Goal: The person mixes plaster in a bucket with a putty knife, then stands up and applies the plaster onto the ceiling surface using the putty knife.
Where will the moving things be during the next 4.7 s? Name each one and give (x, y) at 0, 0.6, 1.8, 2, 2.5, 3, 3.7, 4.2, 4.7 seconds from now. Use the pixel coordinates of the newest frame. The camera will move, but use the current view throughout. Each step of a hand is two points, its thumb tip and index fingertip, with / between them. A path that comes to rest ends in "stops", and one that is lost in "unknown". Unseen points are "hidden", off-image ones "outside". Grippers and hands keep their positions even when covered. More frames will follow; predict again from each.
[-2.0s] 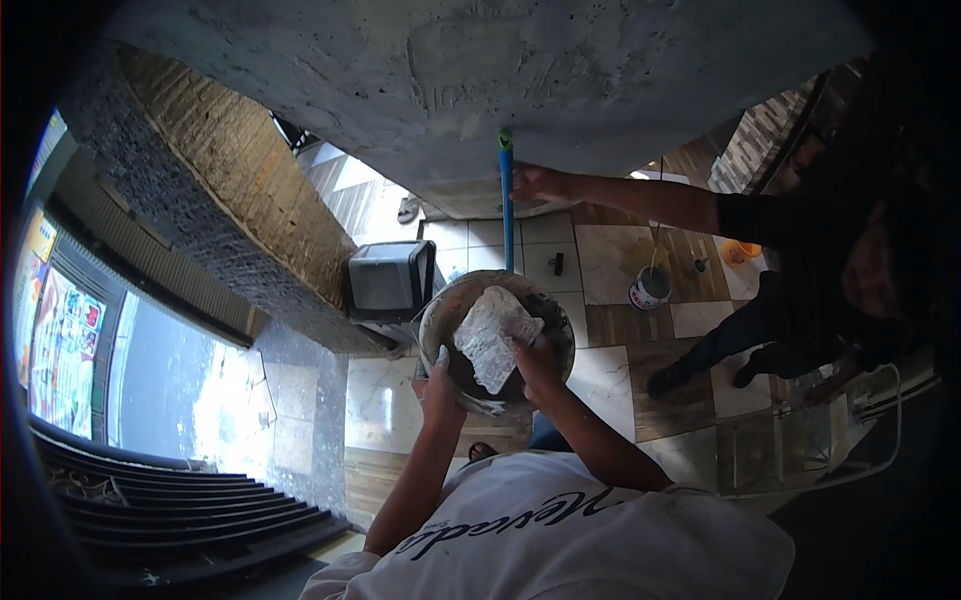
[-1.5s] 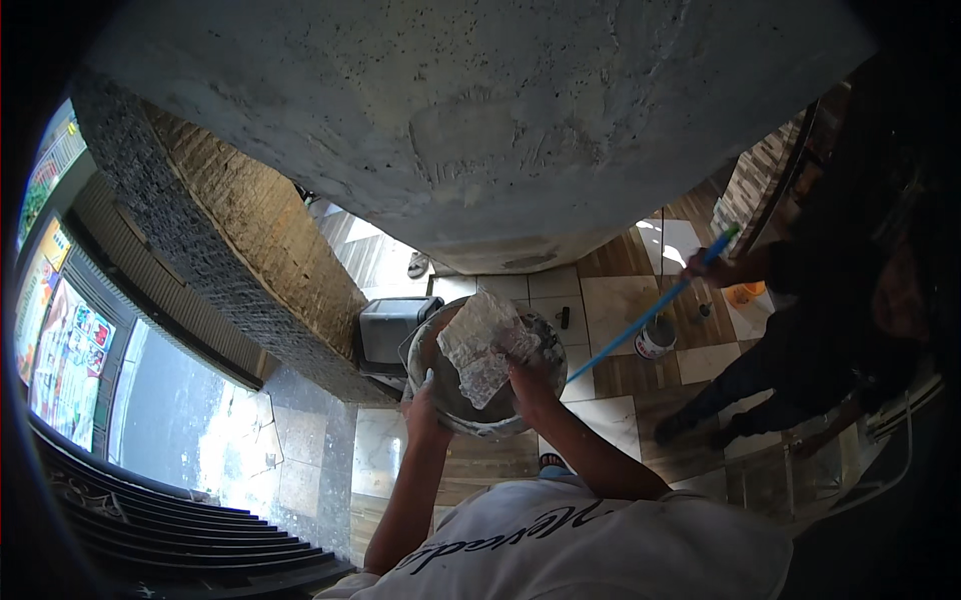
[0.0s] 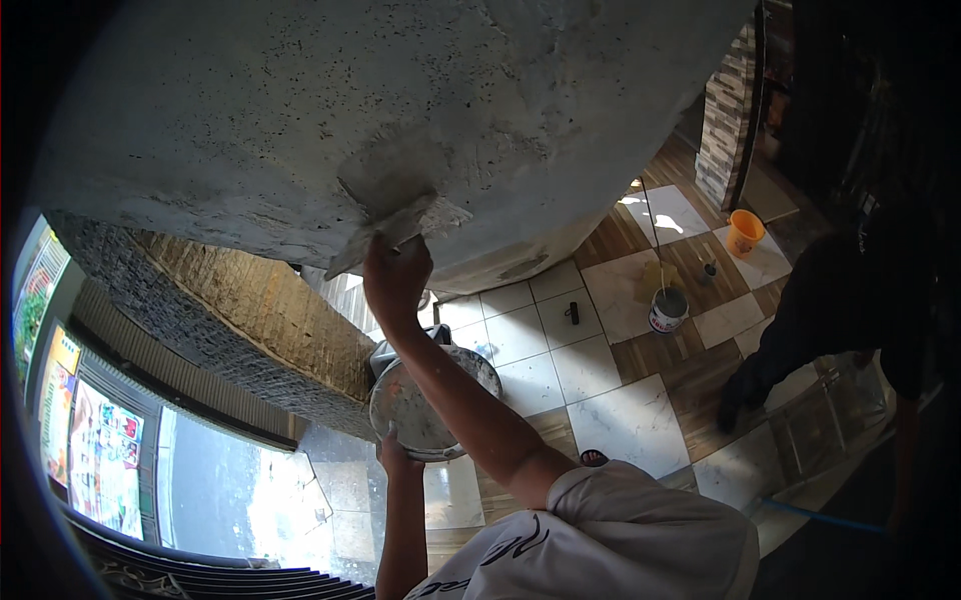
plaster-coated bucket: (432, 402) (434, 460) (448, 466) (440, 462) (437, 451) (462, 471) (450, 446) (462, 463) (440, 443)
wide putty knife: (396, 229) (472, 246) (500, 266) (463, 224) (490, 178) (516, 235) (480, 178) (544, 243) (512, 144)
left hand: (391, 424)/(394, 415) (392, 477)/(391, 463) (405, 487)/(405, 474) (398, 486)/(397, 470) (395, 476)/(395, 461) (420, 490)/(417, 475) (405, 470)/(406, 456) (418, 481)/(421, 469) (397, 470)/(401, 457)
right hand: (383, 235)/(390, 235) (468, 257)/(470, 255) (499, 263)/(508, 252) (468, 223)/(473, 224) (512, 186)/(526, 161) (525, 230)/(535, 225) (501, 169)/(511, 162) (550, 222)/(567, 212) (535, 84)/(540, 79)

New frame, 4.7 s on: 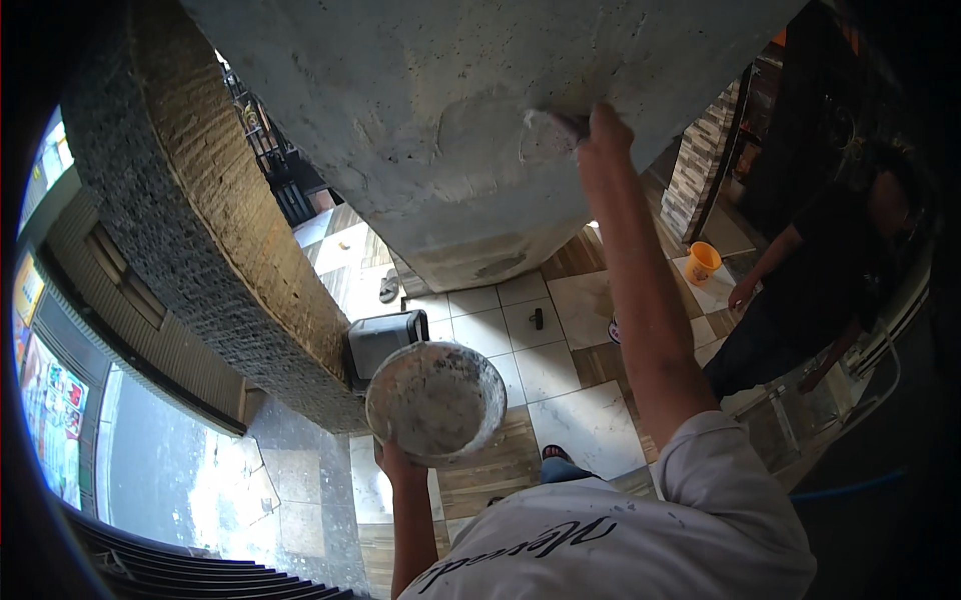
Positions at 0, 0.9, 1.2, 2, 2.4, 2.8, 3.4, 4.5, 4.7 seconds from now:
plaster-coated bucket: (435, 402) (431, 441) (422, 437) (500, 442) (488, 432) (475, 430) (453, 446) (490, 442) (475, 446)
wide putty knife: (557, 132) (550, 199) (523, 166) (579, 187) (554, 151) (572, 127) (571, 177) (551, 182) (545, 163)
left hand: (391, 426)/(392, 417) (390, 464)/(389, 450) (383, 465)/(383, 453) (465, 469)/(460, 457) (453, 463)/(447, 452) (437, 459)/(433, 446) (416, 467)/(410, 455) (456, 469)/(448, 457) (439, 476)/(434, 463)
right hand: (588, 93)/(586, 91) (564, 191)/(569, 190) (539, 158)/(544, 157) (607, 199)/(599, 188) (587, 150)/(581, 143) (610, 113)/(596, 97) (604, 182)/(595, 174) (564, 171)/(567, 171) (568, 145)/(566, 147)

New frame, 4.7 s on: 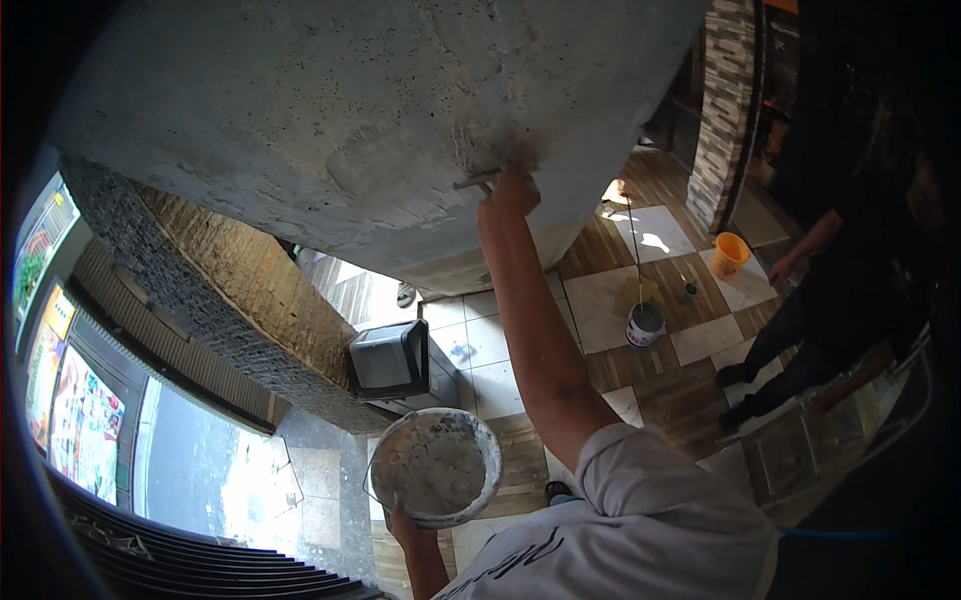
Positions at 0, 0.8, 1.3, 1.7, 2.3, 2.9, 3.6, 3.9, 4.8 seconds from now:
plaster-coated bucket: (435, 466) (414, 510) (407, 475) (435, 472) (407, 480) (407, 523) (363, 509) (388, 523) (378, 511)
wide putty knife: (488, 178) (529, 235) (509, 134) (558, 175) (459, 157) (481, 268) (349, 119) (478, 182) (427, 21)
left hand: (395, 492)/(396, 479) (373, 528)/(377, 516) (366, 501)/(373, 488) (391, 493)/(395, 479) (367, 503)/(371, 488) (368, 543)/(374, 529) (328, 538)/(329, 521) (352, 547)/(357, 532) (345, 536)/(348, 520)
right hand: (509, 156)/(514, 156) (536, 206)/(546, 206) (534, 110)/(539, 113) (572, 166)/(585, 149) (477, 137)/(482, 138) (489, 235)/(496, 225) (381, 97)/(387, 86) (492, 160)/(511, 141) (495, 4)/outside

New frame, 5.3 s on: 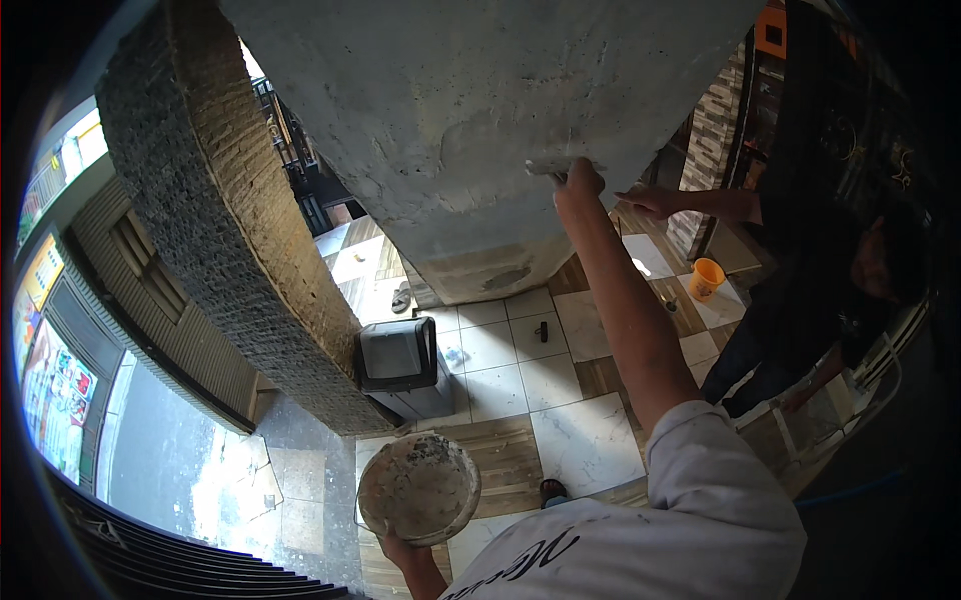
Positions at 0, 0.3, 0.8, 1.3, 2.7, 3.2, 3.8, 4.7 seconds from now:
plaster-coated bucket: (419, 487) (409, 486) (411, 476) (420, 473) (462, 464) (430, 472) (429, 547) (439, 500)
wide putty knife: (556, 169) (557, 187) (566, 187) (594, 197) (538, 194) (520, 124) (496, 108) (605, 86)
left hand: (385, 516)/(383, 500) (378, 514)/(372, 498) (384, 506)/(380, 490) (392, 504)/(390, 490) (449, 491)/(430, 481) (402, 512)/(393, 495) (411, 568)/(397, 557) (432, 527)/(402, 524)
right hand: (572, 158)/(576, 156) (576, 170)/(577, 173) (578, 171)/(583, 175) (600, 198)/(604, 193) (539, 194)/(539, 194) (525, 118)/(518, 122) (523, 95)/(515, 89) (626, 116)/(613, 89)

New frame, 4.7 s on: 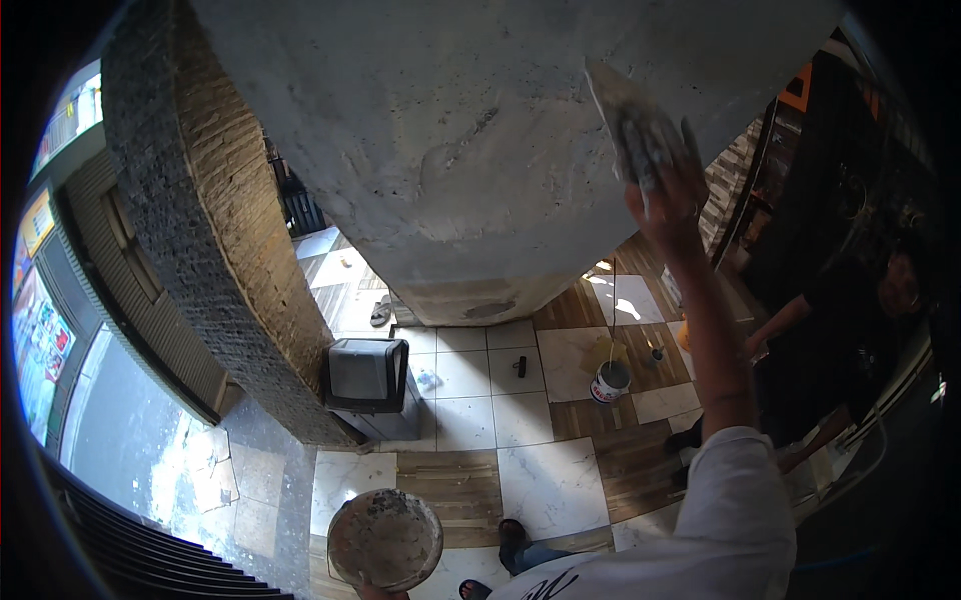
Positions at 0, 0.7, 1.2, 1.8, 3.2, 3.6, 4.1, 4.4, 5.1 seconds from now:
plaster-coated bucket: (384, 540) (387, 509) (391, 524) (376, 538) (400, 520) (405, 530) (392, 514) (410, 516) (387, 543)
wide putty knife: (625, 120) (547, 231) (547, 208) (571, 123) (729, 185) (542, 249) (544, 132) (515, 289) (487, 133)
left hand: (374, 567)/(345, 557) (361, 541)/(358, 525) (365, 553)/(361, 536) (348, 572)/(343, 556) (369, 551)/(364, 534) (382, 565)/(377, 549) (375, 550)/(364, 537) (385, 552)/(377, 537) (364, 581)/(361, 566)
right hand: (644, 160)/(633, 125) (572, 218)/(567, 218) (564, 192)/(557, 192) (609, 101)/(592, 99) (750, 184)/(733, 160) (555, 230)/(549, 232) (516, 161)/(501, 173) (529, 261)/(521, 261) (483, 139)/(469, 142)

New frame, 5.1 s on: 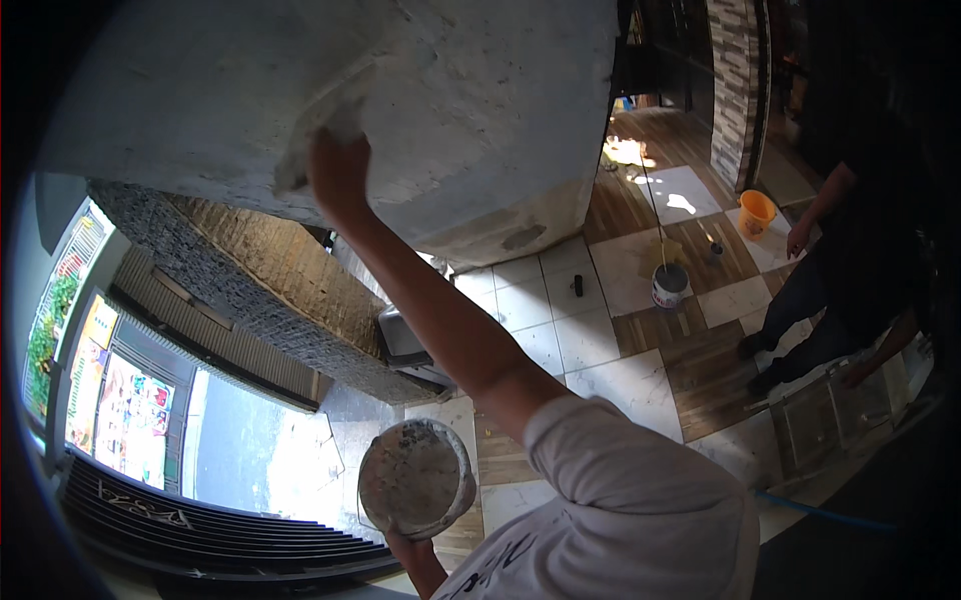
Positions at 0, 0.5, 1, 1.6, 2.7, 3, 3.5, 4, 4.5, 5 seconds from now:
plaster-coated bucket: (416, 478) (429, 505) (402, 507) (402, 485) (440, 479) (458, 478) (465, 454) (471, 443) (462, 432) (461, 438)
wide putty knife: (330, 127) (394, 270) (316, 180) (340, 390) (444, 486) (462, 494) (494, 449) (488, 461) (483, 430) (464, 449)
left hand: (392, 514)/(395, 501) (403, 536)/(399, 522) (389, 545)/(380, 532) (373, 512)/(374, 499) (402, 499)/(403, 496) (421, 499)/(420, 502) (441, 484)/(434, 483) (443, 464)/(437, 463) (427, 458)/(424, 460) (424, 460)/(425, 453)
right hand: (323, 137)/(324, 140) (399, 249)/(399, 251) (282, 175)/(300, 183) (342, 382)/(338, 361) (459, 494)/(459, 482) (474, 494)/(472, 486) (485, 443)/(492, 431) (481, 455)/(482, 444) (476, 418)/(473, 416) (465, 440)/(466, 431)

